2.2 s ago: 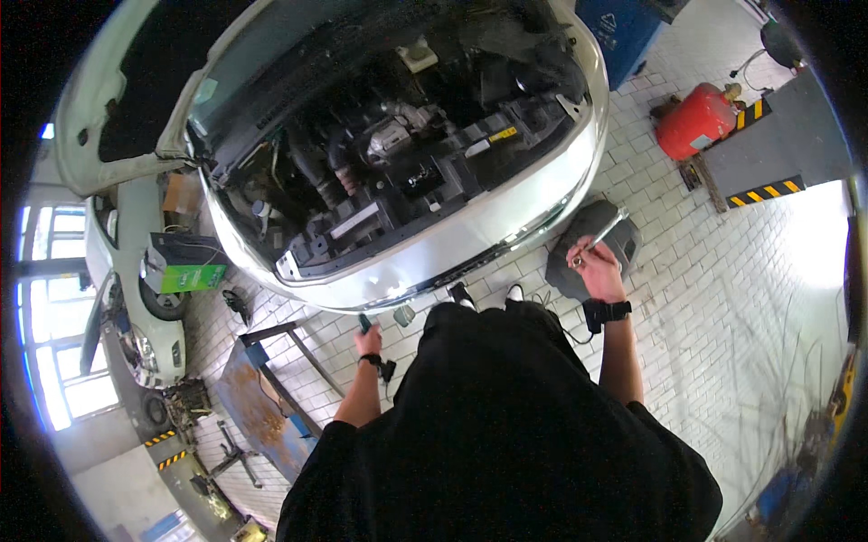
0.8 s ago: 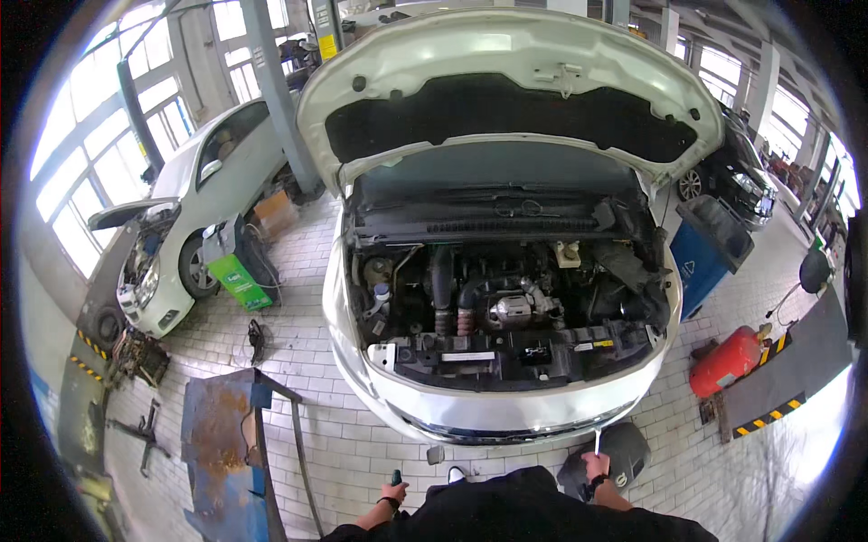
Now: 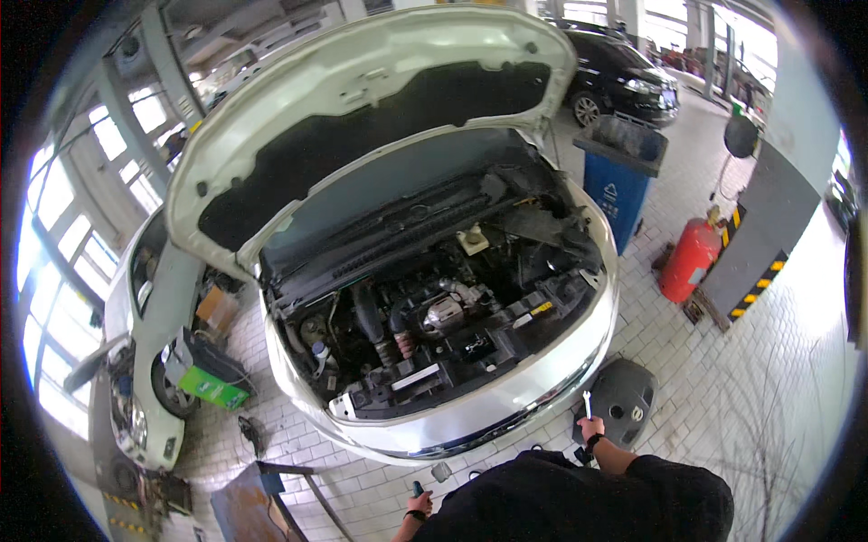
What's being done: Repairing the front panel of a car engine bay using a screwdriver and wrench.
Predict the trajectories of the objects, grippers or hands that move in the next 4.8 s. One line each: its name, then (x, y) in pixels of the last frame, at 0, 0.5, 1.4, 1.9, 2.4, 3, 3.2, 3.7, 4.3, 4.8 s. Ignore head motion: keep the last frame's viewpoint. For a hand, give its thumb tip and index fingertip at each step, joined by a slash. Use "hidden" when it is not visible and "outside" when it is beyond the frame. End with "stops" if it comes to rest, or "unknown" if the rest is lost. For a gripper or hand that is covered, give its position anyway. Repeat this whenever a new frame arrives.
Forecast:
silver wrench: (589, 409) (585, 418) (585, 424) (600, 423) (623, 412) (633, 397) (635, 390) (600, 345) (566, 342) (531, 337)
screwdriver with green and black handle: (416, 488) (411, 485) (403, 486) (407, 479) (424, 475) (430, 431) (443, 423) (472, 411) (560, 357) (546, 350)
left hand: (431, 490)/(427, 499) (426, 488)/(421, 498) (417, 487)/(414, 494) (420, 483)/(415, 491) (438, 478)/(434, 487) (442, 434)/(434, 442) (454, 424)/(442, 434) (479, 414)/(468, 411) (554, 361)/(551, 353) (540, 362)/(537, 350)
right hand: (581, 420)/(582, 422) (578, 430)/(580, 432) (579, 436)/(581, 439) (594, 435)/(595, 437) (617, 425)/(617, 428) (625, 413)/(622, 415) (626, 406)/(625, 408) (604, 356)/(603, 357) (557, 341)/(550, 339) (550, 341)/(545, 343)

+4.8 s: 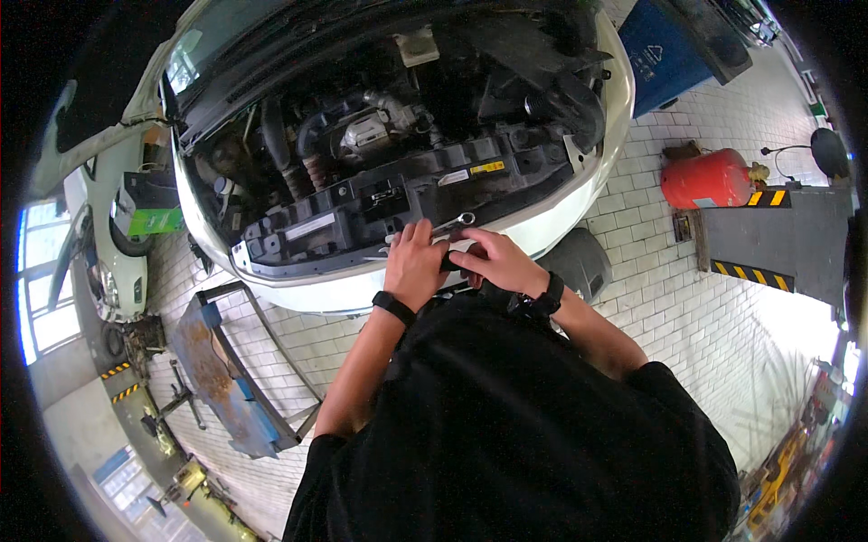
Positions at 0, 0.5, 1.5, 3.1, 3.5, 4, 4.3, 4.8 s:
silver wrench: (441, 228) (355, 231) (356, 266) (360, 259) (365, 256) stops
screwdriver with green and black handle: (450, 260) (564, 175) (543, 156) (540, 141) stops
left hand: (442, 268)/(443, 251) (379, 252)/(358, 212) (367, 270)/(364, 280) (369, 263)/(369, 268) (373, 260)/(372, 265) stops
right hand: (457, 254)/(457, 244) (573, 176)/(576, 176) (536, 154)/(547, 151) (529, 144)/(540, 135) stops

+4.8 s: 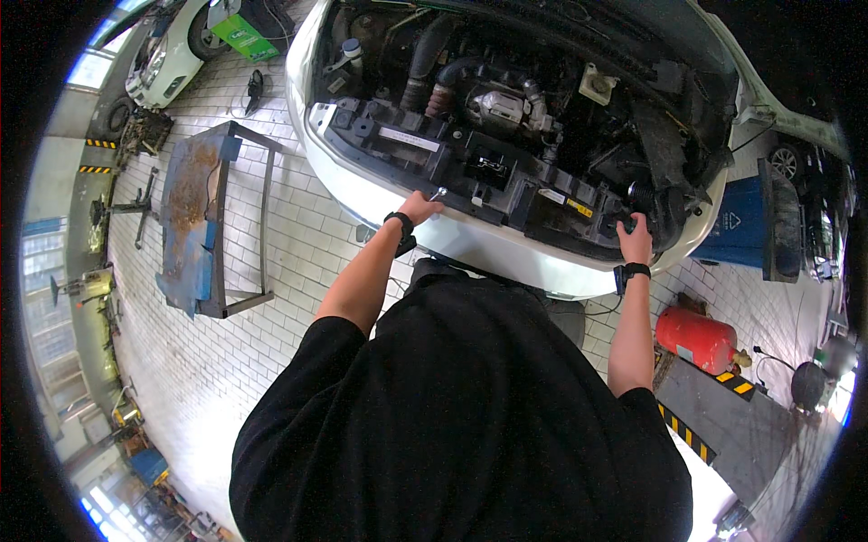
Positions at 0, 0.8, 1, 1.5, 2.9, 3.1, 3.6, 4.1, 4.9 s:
silver wrench: (435, 196) (435, 196) (437, 196) (436, 197) (433, 198) (432, 199) (372, 233) (360, 290) (373, 275)
screwdriver with green and black handle: (629, 222) (631, 221) (631, 222) (631, 223) (626, 263) (633, 265) (635, 240) (624, 227) (623, 268)
left hand: (442, 205)/(430, 211) (440, 206)/(429, 209) (442, 206)/(430, 210) (442, 206)/(431, 210) (443, 210)/(434, 213) (440, 207)/(432, 214) (380, 239)/(373, 250) (368, 296)/(363, 303) (379, 281)/(374, 291)
right hand: (622, 218)/(634, 218) (626, 218)/(639, 219) (626, 219)/(640, 218) (626, 220)/(639, 219) (632, 260)/(636, 262) (637, 258)/(640, 261) (630, 232)/(635, 237) (618, 217)/(626, 224) (623, 259)/(627, 260)

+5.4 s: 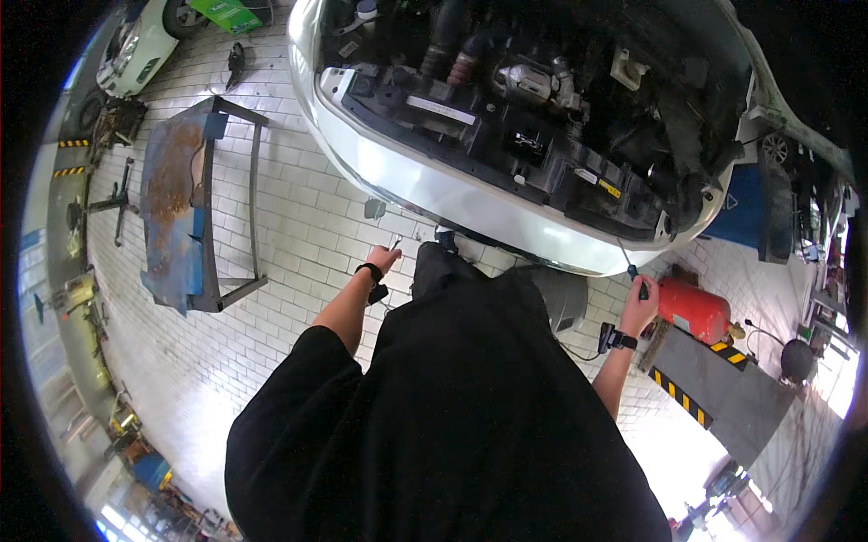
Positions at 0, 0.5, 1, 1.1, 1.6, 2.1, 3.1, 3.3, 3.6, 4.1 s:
silver wrench: (393, 245) (358, 315) (235, 355) (191, 388) (144, 467) (98, 420) (72, 180) (81, 141) (161, 55) (231, 116)
screwdriver with green and black handle: (635, 274) (560, 275) (522, 269) (514, 261) (395, 232) (358, 187) (393, 113) (385, 117) (353, 119) (330, 103)
left hand: (399, 253)/(393, 262) (365, 321)/(360, 330) (245, 354)/(252, 363) (212, 381)/(218, 386) (143, 487)/(146, 480) (98, 448)/(101, 441) unknown
right hand: (639, 276)/(643, 276) (564, 274)/(568, 269) (518, 267)/(522, 262) (514, 259)/(518, 255) (397, 231)/(406, 226) (359, 185)/(369, 181) (397, 114)/(406, 115) (388, 119)/(398, 119) (351, 123)/(361, 124) (327, 104)/(339, 105)

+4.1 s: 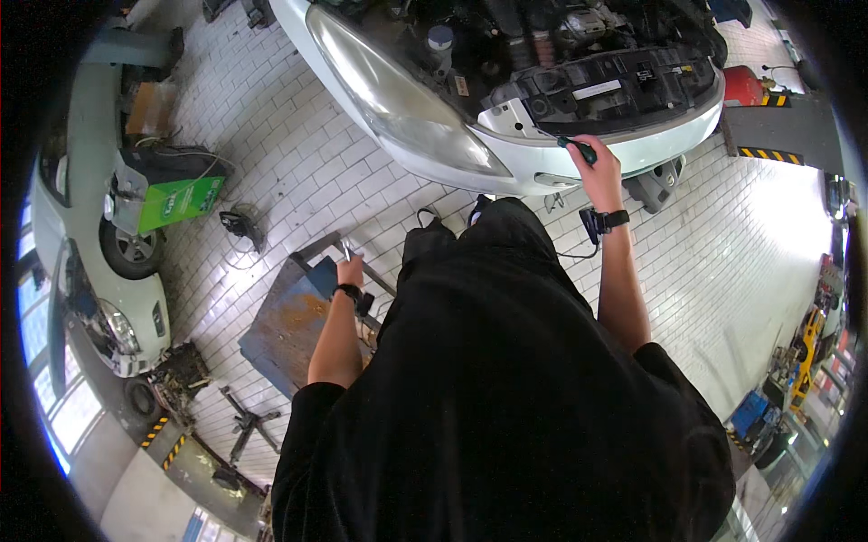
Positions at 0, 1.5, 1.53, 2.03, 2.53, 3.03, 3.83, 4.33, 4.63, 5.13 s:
silver wrench: (347, 252) (326, 185) (327, 187) (339, 198) (338, 191) (339, 192) (337, 193) (335, 192) (333, 197) (340, 208)
screwdriver with green and black handle: (570, 144) (534, 125) (533, 124) (532, 126) (531, 127) (532, 129) (541, 129) (600, 113) (584, 107) (587, 100)
left hand: (360, 252)/(360, 263) (341, 186)/(334, 196) (340, 187)/(333, 197) (351, 199)/(343, 209) (352, 192)/(343, 203) (352, 193)/(343, 204) (352, 193)/(343, 204) (349, 194)/(339, 206) (346, 197)/(340, 208) (354, 207)/(347, 221)
right hand: (573, 146)/(579, 141) (539, 126)/(549, 116) (538, 126)/(547, 116) (528, 125)/(542, 114) (530, 125)/(542, 124) (526, 130)/(537, 127) (538, 129)/(547, 128) (603, 108)/(610, 112) (584, 106)/(593, 104) (578, 97)/(592, 94)

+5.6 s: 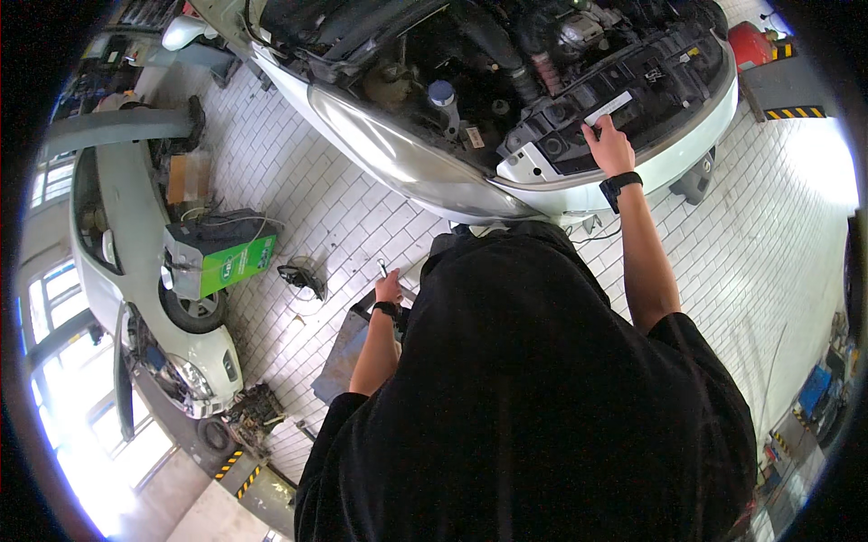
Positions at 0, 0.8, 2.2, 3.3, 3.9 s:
silver wrench: (384, 271) (386, 261) (406, 222) (614, 184) (646, 148)
screwdriver with green and black handle: (594, 130) (600, 126) (651, 271) (688, 349) (764, 266)
left hand: (396, 267)/(394, 280) (398, 260)/(397, 269) (418, 228)/(413, 237) (617, 194)/(603, 202) (656, 160)/(644, 169)
right hand: (583, 129)/(600, 125) (587, 122)/(603, 117) (660, 271)/(662, 274) (695, 352)/(693, 353) (769, 269)/(768, 271)

